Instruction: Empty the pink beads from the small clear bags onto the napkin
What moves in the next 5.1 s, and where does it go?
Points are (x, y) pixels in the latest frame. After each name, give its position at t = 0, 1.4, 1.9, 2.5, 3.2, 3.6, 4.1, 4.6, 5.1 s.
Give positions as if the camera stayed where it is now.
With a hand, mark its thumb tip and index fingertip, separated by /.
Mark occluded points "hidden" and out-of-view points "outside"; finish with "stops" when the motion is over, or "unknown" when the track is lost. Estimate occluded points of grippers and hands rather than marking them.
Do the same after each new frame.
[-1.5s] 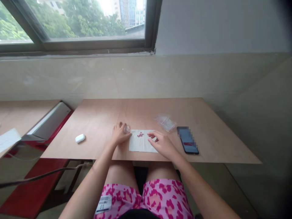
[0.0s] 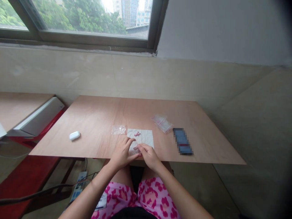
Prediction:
small clear zip bag: (134, 150) (134, 151) (133, 148) (130, 144) (130, 142) (130, 143) (131, 144) stops
left hand: (138, 153)/(137, 142) (137, 153)/(138, 148) (136, 150)/(135, 142) (134, 149)/(131, 139) stops
right hand: (139, 145)/(135, 151) (134, 151)/(133, 153) (136, 149)/(134, 151) (141, 135)/(138, 133) (136, 135)/(134, 136) (152, 132)/(151, 133) (178, 158)/(176, 155) (175, 152)/(174, 154) (137, 138)/(136, 141)

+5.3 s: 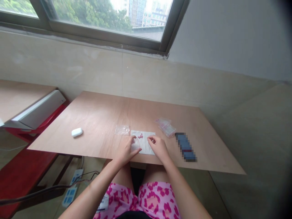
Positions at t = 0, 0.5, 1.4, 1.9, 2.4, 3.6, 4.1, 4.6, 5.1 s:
small clear zip bag: (136, 144) (135, 144) (135, 145) (135, 144) (136, 144) (135, 143) (135, 146) (144, 144) (147, 145)
left hand: (139, 149)/(136, 138) (138, 149)/(135, 138) (139, 149)/(136, 138) (139, 149)/(136, 138) (139, 148)/(135, 138) (138, 147)/(135, 137) (139, 149)/(137, 139) (142, 152)/(139, 138) (141, 149)/(140, 144)
right hand: (149, 139)/(146, 140) (144, 139)/(143, 139) (145, 137)/(143, 137) (144, 140)/(142, 140) (140, 139)/(139, 140) (144, 135)/(143, 137) (139, 143)/(136, 144) (151, 142)/(149, 144) (154, 143)/(152, 144)

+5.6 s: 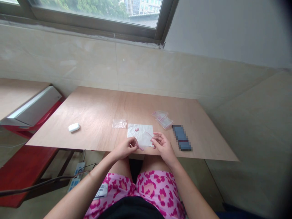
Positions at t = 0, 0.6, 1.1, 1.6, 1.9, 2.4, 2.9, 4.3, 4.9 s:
small clear zip bag: (145, 141) (143, 141) (142, 144) (141, 151) (141, 149) (142, 151) stops
left hand: (137, 147)/(137, 148) (132, 142)/(135, 140) (137, 132)/(139, 132) (140, 145)/(139, 147) (139, 143)/(138, 145) (140, 149)/(140, 148) (139, 151)/(140, 153) (140, 149)/(139, 151) (140, 149)/(139, 151)
right hand: (152, 139)/(152, 135) (151, 141)/(152, 143) (149, 144)/(149, 141) (145, 147)/(146, 148) (145, 146)/(145, 147) (145, 148)/(145, 150) (142, 152)/(141, 153) (142, 150)/(142, 152) (143, 150)/(143, 152)

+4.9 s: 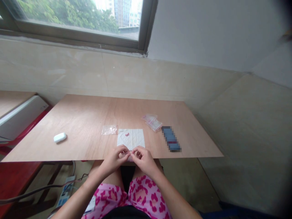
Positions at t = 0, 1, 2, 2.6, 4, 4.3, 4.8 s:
small clear zip bag: (130, 157) (130, 158) (131, 158) (128, 164) (148, 121) stops
small clear zip bag: (109, 130) (109, 130) (109, 130) (109, 130) (114, 128) (114, 131) (126, 157)
left hand: (129, 154)/(128, 156) (128, 152)/(127, 155) (129, 153)/(128, 156) (129, 152)/(129, 154) (116, 133)/(116, 125) (120, 134)/(118, 126) (131, 164)/(130, 153)
right hand: (131, 154)/(132, 156) (132, 154)/(132, 157) (131, 154)/(135, 160) (129, 157)/(133, 161) (147, 139)/(146, 140) (142, 141)/(141, 142) (125, 164)/(125, 165)

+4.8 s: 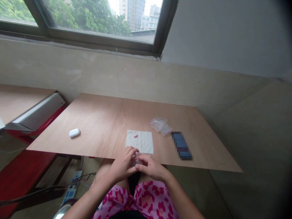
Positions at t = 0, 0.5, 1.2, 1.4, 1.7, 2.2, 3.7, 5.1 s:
small clear zip bag: (136, 159) (138, 160) (138, 159) (137, 158) (137, 158) (127, 148) (127, 145) (127, 144)
left hand: (141, 167)/(140, 156) (142, 167)/(142, 157) (139, 164)/(141, 152) (138, 164)/(140, 152) (139, 164)/(140, 152) (130, 151)/(130, 143) (130, 148)/(128, 138) (130, 148)/(128, 138)
right hand: (135, 167)/(134, 167) (135, 167)/(134, 165) (134, 167)/(136, 167) (134, 167)/(136, 166) (134, 167)/(134, 165) (144, 150)/(141, 149) (133, 135)/(132, 138) (141, 137)/(139, 138)

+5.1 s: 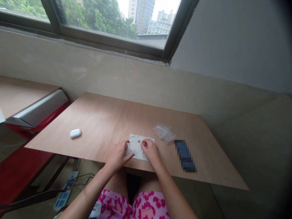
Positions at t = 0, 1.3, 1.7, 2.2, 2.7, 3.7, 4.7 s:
small clear zip bag: (129, 150) (129, 149) (129, 150) (129, 150) (130, 151) (129, 150) (141, 164)
left hand: (132, 154)/(130, 143) (133, 153)/(130, 142) (133, 154)/(131, 143) (133, 154)/(131, 143) (132, 155)/(131, 143) (132, 154)/(130, 143) (139, 159)/(138, 155)
right hand: (143, 143)/(142, 144) (136, 143)/(135, 143) (140, 142)/(141, 143) (135, 145)/(133, 146) (141, 139)/(139, 140) (140, 133)/(138, 134) (147, 160)/(146, 155)

